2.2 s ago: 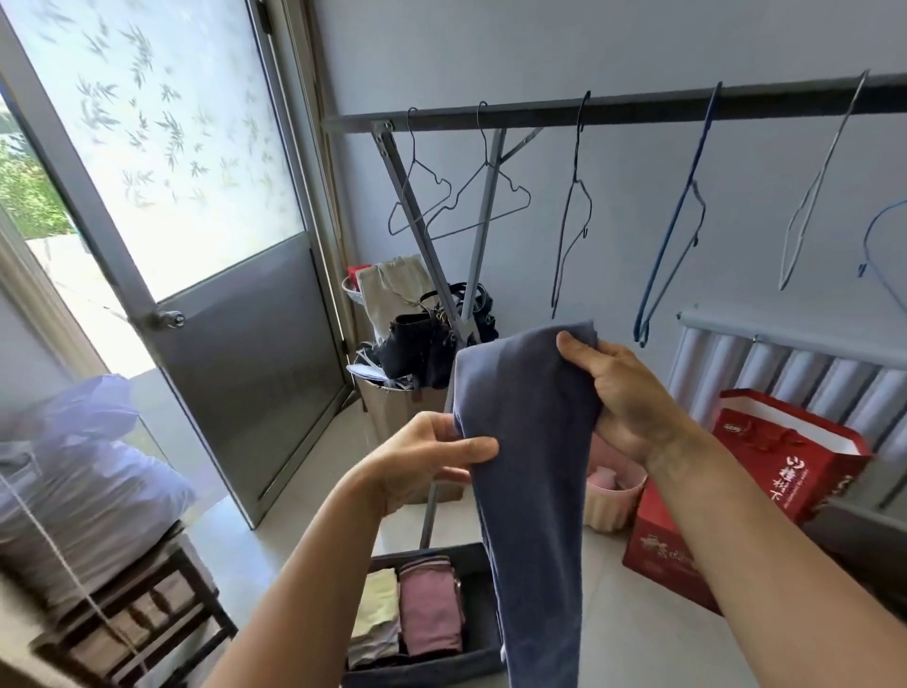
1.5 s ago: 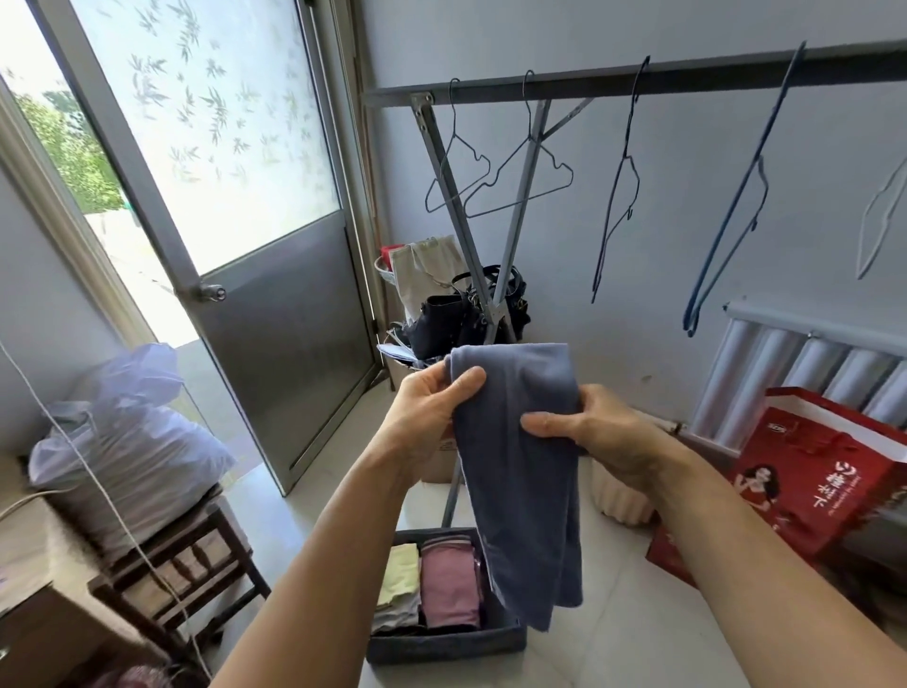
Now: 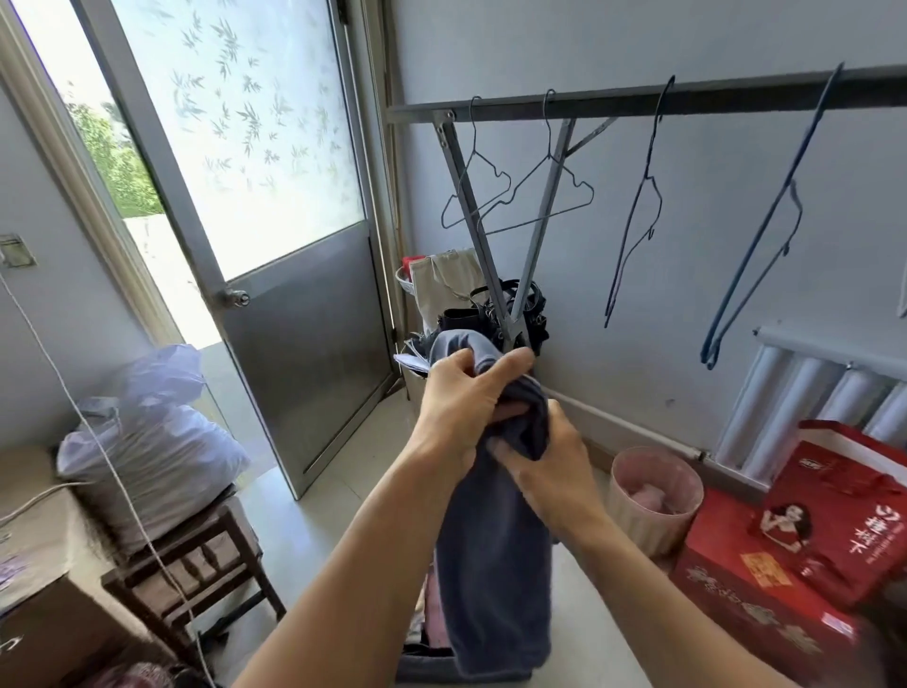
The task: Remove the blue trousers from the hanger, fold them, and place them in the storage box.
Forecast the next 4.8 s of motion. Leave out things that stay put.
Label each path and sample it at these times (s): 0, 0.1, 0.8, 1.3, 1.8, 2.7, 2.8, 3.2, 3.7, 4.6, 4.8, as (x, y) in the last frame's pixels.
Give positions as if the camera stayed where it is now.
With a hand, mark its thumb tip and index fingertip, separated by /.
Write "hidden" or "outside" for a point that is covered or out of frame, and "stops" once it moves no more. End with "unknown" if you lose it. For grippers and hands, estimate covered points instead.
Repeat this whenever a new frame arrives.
blue trousers: (493, 525) (511, 504) (504, 477) (493, 513) (432, 440) (370, 460) (379, 472) (400, 558) (438, 597) (394, 576) (393, 577)
left hand: (534, 356)/(509, 374) (538, 357)/(501, 374) (484, 407)/(490, 409) (470, 413)/(478, 434) (412, 417)/(407, 401) (360, 455)/(367, 455) (363, 464)/(374, 467) (370, 547)/(369, 540) (409, 608)/(415, 592) (388, 595)/(385, 591) (398, 575)/(401, 572)
right hand: (486, 441)/(502, 403) (518, 424)/(510, 409) (533, 421)/(542, 371) (513, 459)/(527, 446) (425, 419)/(428, 429) (378, 443)/(395, 443) (378, 453)/(380, 466) (407, 539)/(403, 545) (451, 609)/(445, 596) (418, 591)/(417, 593) (417, 572)/(413, 576)

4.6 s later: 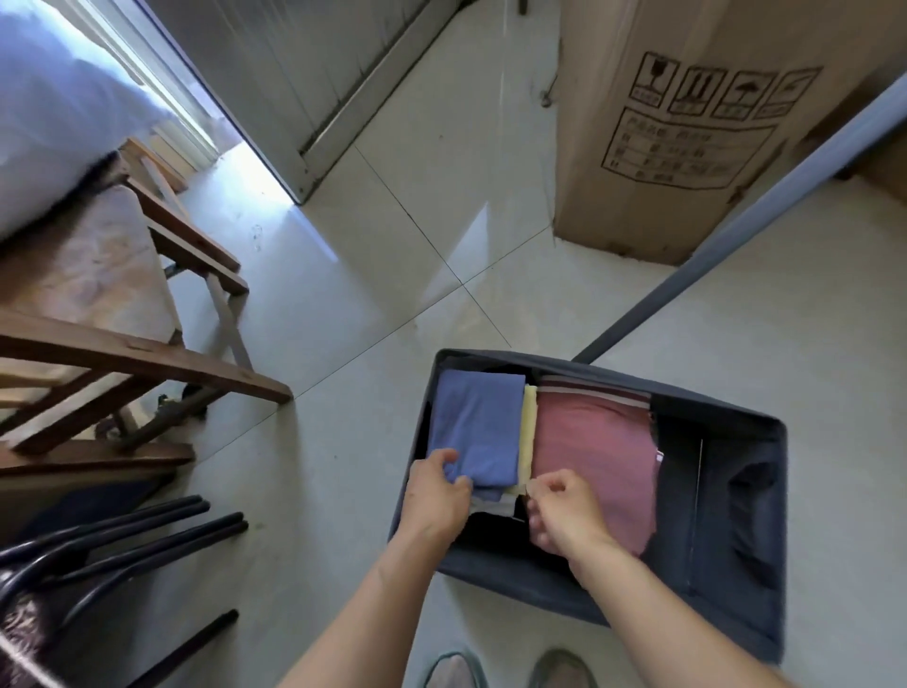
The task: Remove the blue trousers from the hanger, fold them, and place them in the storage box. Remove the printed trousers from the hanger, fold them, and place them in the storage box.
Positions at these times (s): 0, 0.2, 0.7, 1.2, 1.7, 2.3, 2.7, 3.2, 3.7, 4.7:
left hand: (464, 480)/(456, 455) (500, 514)/(509, 494) unknown
right hand: (532, 485)/(529, 489) (555, 508)/(541, 512) unknown

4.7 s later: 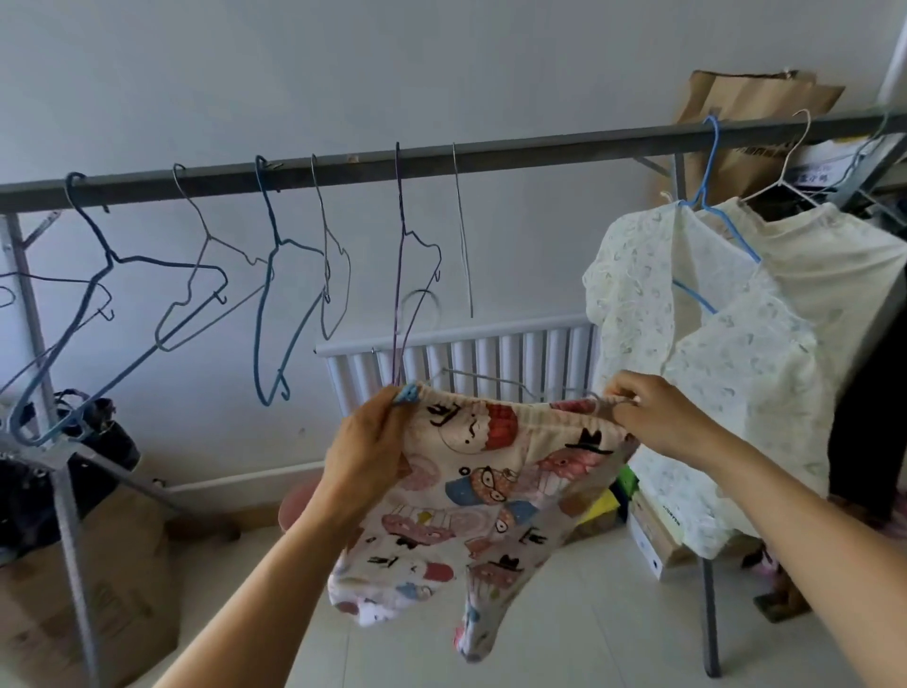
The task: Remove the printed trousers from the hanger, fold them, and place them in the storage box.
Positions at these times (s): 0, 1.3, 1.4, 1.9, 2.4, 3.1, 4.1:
cartoon-printed trousers: (482, 496) (474, 506) (470, 511) (443, 525) (429, 535) (151, 656) outside
white wire hanger: (482, 379) (598, 295) (594, 280) (549, 210) (578, 223) hidden hidden
left hand: (410, 393)/(422, 412) (433, 383)/(444, 405) (438, 383)/(447, 400) (468, 368)/(461, 384) (413, 407)/(416, 404) (19, 538)/(19, 538) outside
right hand: (616, 408)/(622, 413) (691, 225)/(687, 256) (678, 205)/(674, 241) (603, 192)/(602, 209) (568, 333)/(603, 275) (245, 513)/(254, 516) outside

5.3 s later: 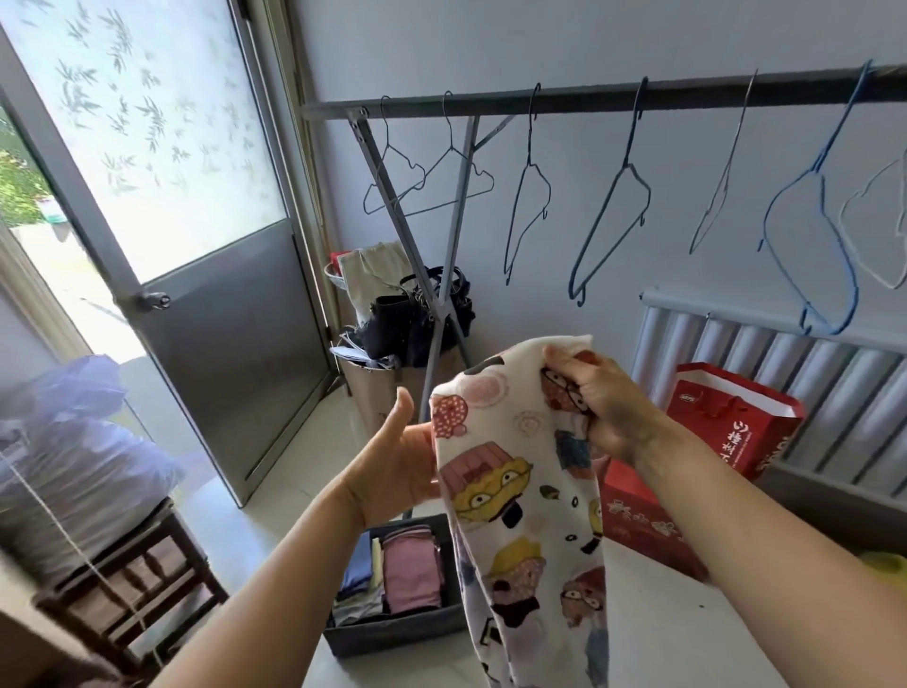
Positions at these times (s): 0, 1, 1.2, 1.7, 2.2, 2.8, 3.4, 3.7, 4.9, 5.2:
cartoon-printed trousers: (522, 504) (498, 471) (494, 449) (495, 464) (495, 397) (444, 500) (461, 468) (458, 452) (509, 467) (438, 448)
left hand: (421, 390)/(482, 440) (452, 381)/(459, 353) (454, 357)/(467, 375) (463, 374)/(458, 378) (455, 354)/(441, 336) (430, 367)/(408, 321) (441, 423)/(406, 409) (431, 434)/(434, 422) (479, 477)/(454, 456) (415, 413)/(398, 395)
right hand: (543, 348)/(529, 364) (518, 411)/(497, 393) (512, 395)/(501, 386) (518, 367)/(518, 366) (541, 343)/(539, 322) (460, 427)/(472, 396) (512, 371)/(479, 371) (525, 344)/(482, 354) (509, 414)/(530, 356) (450, 403)/(486, 352)

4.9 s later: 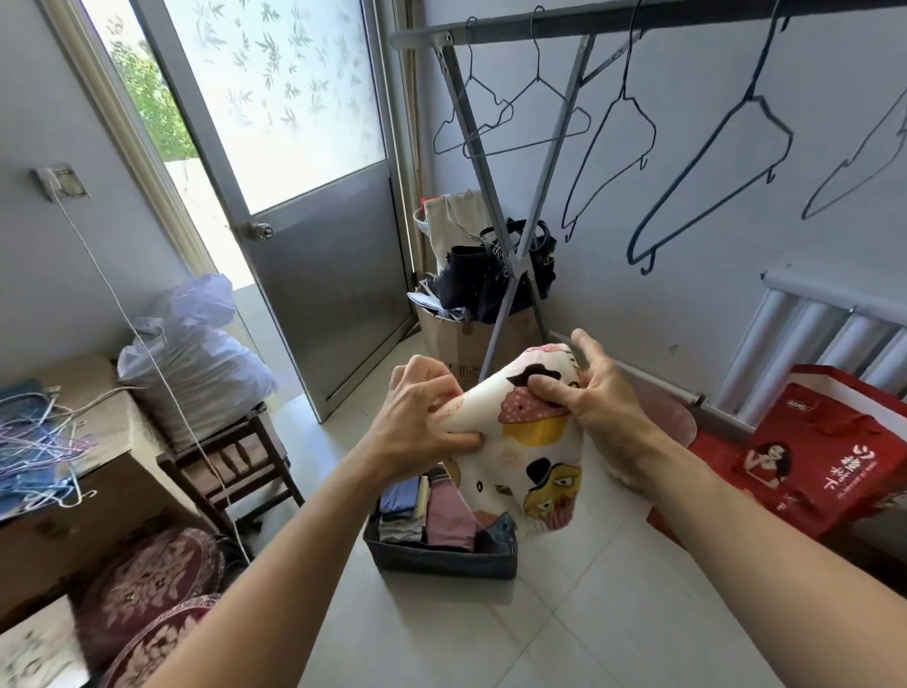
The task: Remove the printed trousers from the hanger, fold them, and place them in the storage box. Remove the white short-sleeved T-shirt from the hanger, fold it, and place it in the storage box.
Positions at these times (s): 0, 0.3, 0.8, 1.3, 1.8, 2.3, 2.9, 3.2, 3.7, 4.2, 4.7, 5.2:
cartoon-printed trousers: (519, 437) (458, 409) (380, 342) (366, 338) (368, 353) (384, 363) (401, 424) (413, 487) (449, 495) (452, 503) (447, 494) (455, 482)
left hand: (483, 440)/(465, 414) (433, 364)/(422, 345) (362, 274)/(368, 305) (337, 305)/(353, 303) (338, 311)/(331, 306) (363, 338)/(350, 332) (366, 382)/(381, 401) (381, 458)/(375, 467) (426, 491)/(432, 480) (427, 508)/(433, 491) (438, 499)/(435, 496) (439, 451)/(445, 448)
right hand: (526, 382)/(570, 325) (470, 361)/(527, 314) (355, 335)/(375, 302) (373, 319)/(358, 319) (365, 333)/(367, 333) (403, 315)/(384, 330) (421, 388)/(415, 400) (435, 463)/(437, 460) (458, 495)/(454, 478) (465, 506)/(459, 486) (465, 497)/(463, 484) (449, 456)/(446, 444)

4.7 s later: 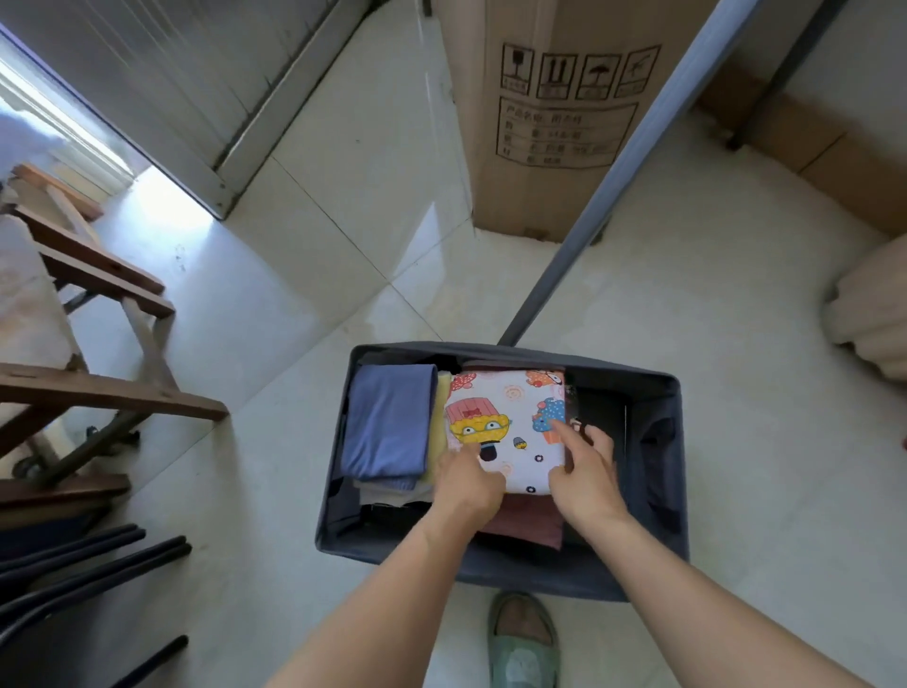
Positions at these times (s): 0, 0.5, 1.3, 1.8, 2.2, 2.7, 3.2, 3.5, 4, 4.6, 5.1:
cartoon-printed trousers: (507, 428) (525, 400) (525, 400) hidden hidden hidden hidden hidden hidden hidden hidden
left hand: (496, 475)/(482, 446) outside unknown
right hand: (566, 471)/(553, 421) outside/(681, 631) unknown

